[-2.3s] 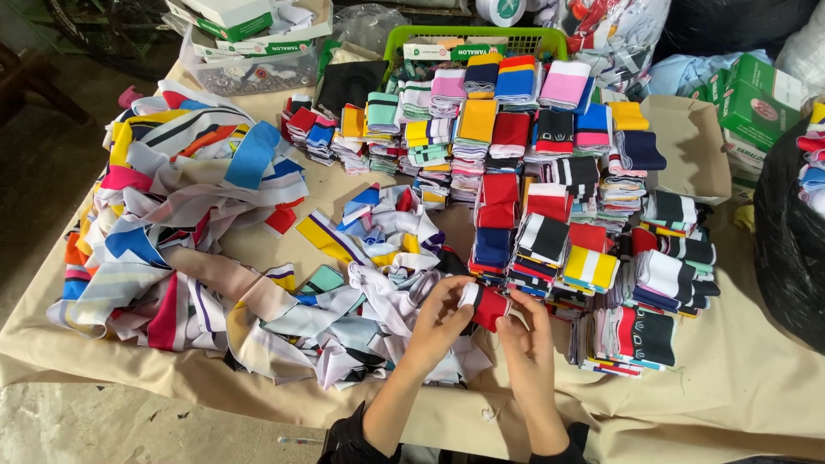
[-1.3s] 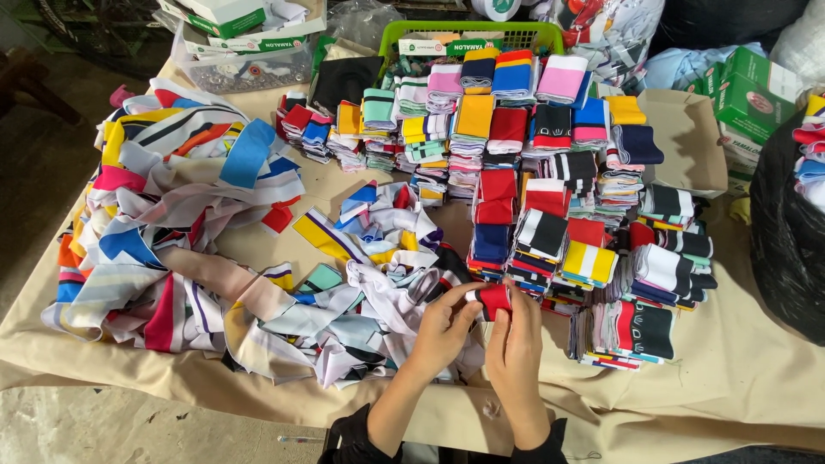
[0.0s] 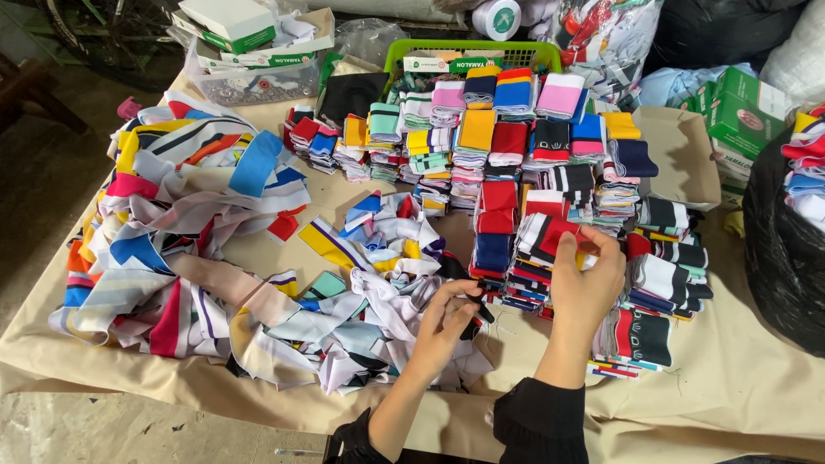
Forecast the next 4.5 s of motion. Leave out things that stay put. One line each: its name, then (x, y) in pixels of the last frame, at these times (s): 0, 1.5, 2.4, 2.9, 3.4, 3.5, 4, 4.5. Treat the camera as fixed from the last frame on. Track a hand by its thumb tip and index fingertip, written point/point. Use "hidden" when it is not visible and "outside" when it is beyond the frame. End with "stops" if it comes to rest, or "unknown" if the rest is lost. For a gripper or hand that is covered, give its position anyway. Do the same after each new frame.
red fabric strip with black and white stripes: (552, 237) (529, 241) stops
left hand: (471, 304)/(475, 283) (430, 297)/(411, 275) stops

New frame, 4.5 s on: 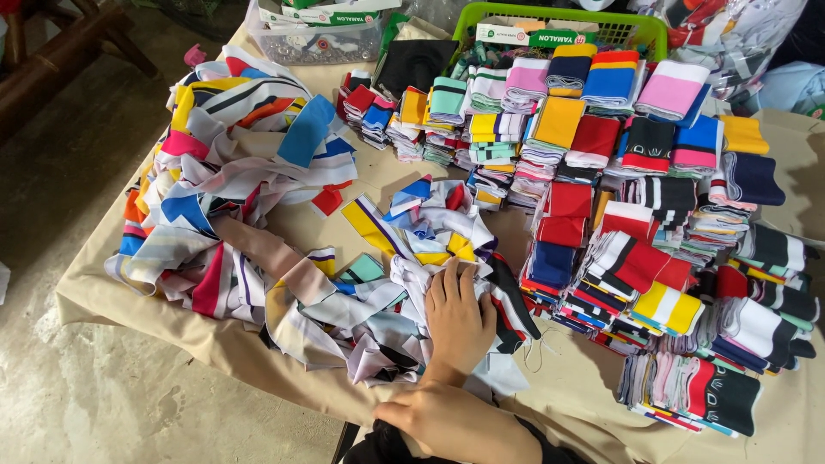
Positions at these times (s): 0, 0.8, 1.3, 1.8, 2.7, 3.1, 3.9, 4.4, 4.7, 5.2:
yellow fabric strip with purple and white stripes: (376, 229) (452, 267) (452, 267) (488, 271) (481, 284) (489, 316) (500, 329) (500, 330) (500, 325) (506, 326)
left hand: (484, 293)/(475, 269) (502, 301)/(498, 295) (494, 314)/(494, 293) (503, 307)/(475, 279) (506, 302)/(533, 292) (457, 268)/(468, 260) (473, 287)/(487, 272) (475, 286)/(487, 271) (482, 289)/(498, 276) (483, 287)/(506, 286)
right hand: (437, 426)/(381, 419) (412, 395)/(409, 394) (486, 333)/(499, 298) (567, 293)/(568, 280) (503, 319)/(504, 321) (516, 334)/(519, 325) unknown

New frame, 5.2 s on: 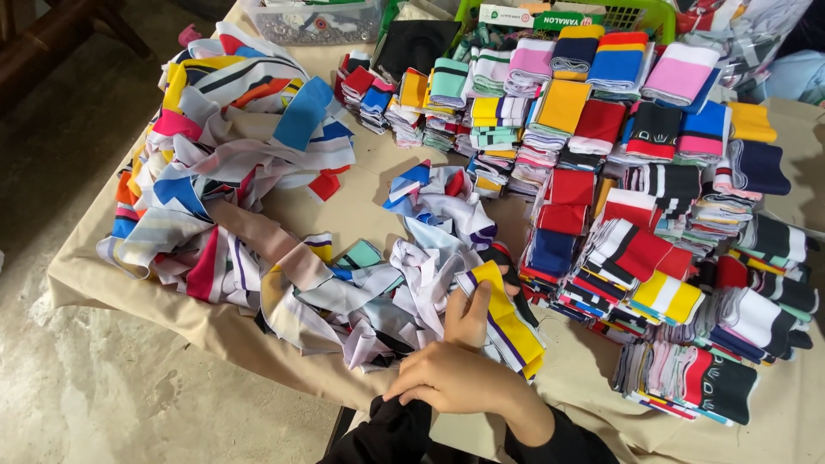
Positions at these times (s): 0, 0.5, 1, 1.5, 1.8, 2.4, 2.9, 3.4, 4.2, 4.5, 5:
yellow fabric strip with purple and white stripes: (505, 316) (503, 307) (510, 320) (496, 284) (514, 305) (534, 304) (526, 303) (515, 294) (526, 285) (520, 282) (513, 302)
left hand: (483, 277)/(506, 276) (489, 280)/(482, 253) (491, 277)/(502, 268) (478, 268)/(487, 257) (494, 283)/(505, 280) (520, 295)/(524, 268) (501, 270)/(522, 265) (505, 275)/(523, 272) (515, 291)/(520, 275) (513, 292)/(516, 295) (501, 289)/(518, 280)
right hand: (403, 399)/(395, 402) (394, 401)/(400, 400) (414, 390)/(396, 386) (504, 329)/(480, 329) (504, 302)/(516, 274) (536, 291)/(537, 281) (547, 289)/(521, 288) (533, 299)/(521, 274) (534, 287)/(530, 280) (526, 292)/(523, 269) (525, 297)/(519, 281)

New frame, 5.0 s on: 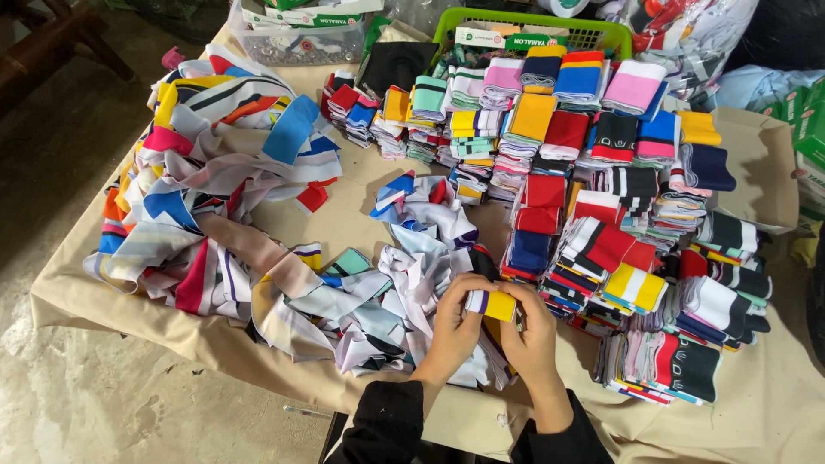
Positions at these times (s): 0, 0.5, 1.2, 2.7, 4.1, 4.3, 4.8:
yellow fabric strip with purple and white stripes: (492, 307) (495, 306) (486, 290) (496, 306) (490, 297) (497, 306) (495, 305)
right hand: (505, 302)/(497, 287) (524, 301)/(498, 299) (504, 303)/(507, 263) (510, 301)/(496, 286) (499, 304)/(498, 287) (508, 306)/(505, 292) (504, 305)/(503, 285)

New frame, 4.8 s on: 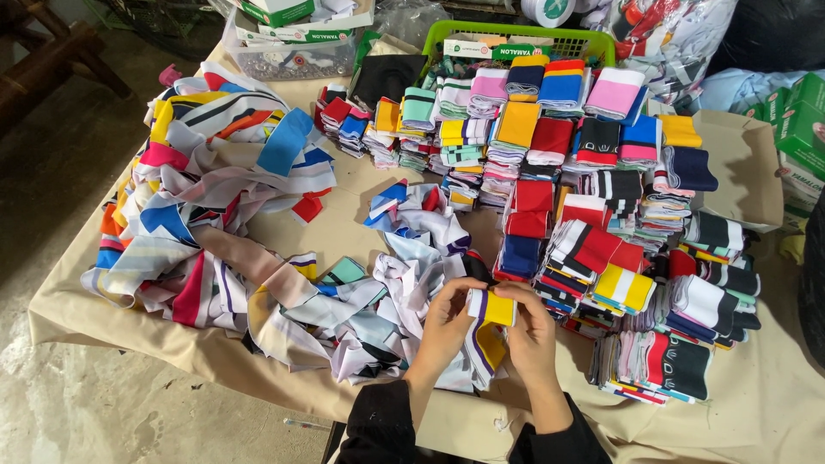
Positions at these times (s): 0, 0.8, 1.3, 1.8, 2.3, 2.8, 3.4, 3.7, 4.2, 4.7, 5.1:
yellow fabric strip with purple and white stripes: (491, 311) (483, 302) (478, 297) (496, 303) (487, 305) (478, 299) (492, 301) (492, 303) (491, 296) (487, 305) (488, 311)
left hand: (480, 299)/(484, 286) (481, 298)/(488, 290) (474, 296)/(483, 289) (483, 298)/(485, 290) (467, 281)/(486, 271) (486, 293)/(481, 282) (487, 309)/(478, 274) (474, 294)/(482, 293) (472, 294)/(479, 290) (453, 297)/(472, 297) (461, 293)/(484, 277)
right hand: (501, 310)/(499, 290) (510, 303)/(499, 276) (490, 309)/(499, 269) (505, 302)/(502, 293) (503, 305)/(493, 306) (496, 316)/(497, 269) (502, 303)/(498, 290) stops

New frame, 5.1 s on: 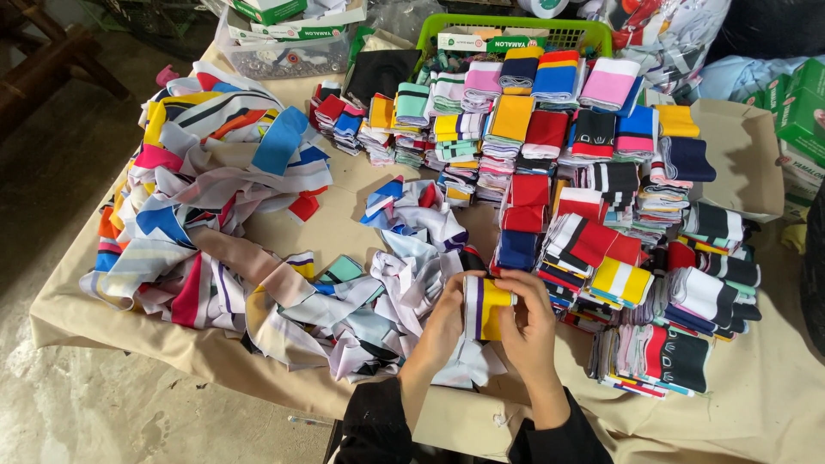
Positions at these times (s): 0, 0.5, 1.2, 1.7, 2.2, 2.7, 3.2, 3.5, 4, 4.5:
yellow fabric strip with purple and white stripes: (487, 307) (477, 295) (484, 293) (477, 294) (520, 322) (681, 356) (686, 354) (691, 327) (585, 227) (588, 230)
left hand: (460, 289)/(483, 273) (470, 293)/(472, 270) (469, 289)/(477, 274) (473, 290)/(460, 258) (491, 305)/(484, 266) (480, 302)/(482, 278) (477, 300)/(482, 279) (478, 300)/(483, 280) (481, 303)/(484, 276) (553, 286)/(535, 214)
right hand: (505, 297)/(499, 284) (496, 309)/(496, 275) (494, 297)/(490, 281) (498, 307)/(499, 270) (537, 330)/(540, 310) (701, 356)/(715, 338) (709, 360)/(726, 339) (713, 329)/(739, 307) (602, 226)/(623, 215) (610, 234)/(625, 216)

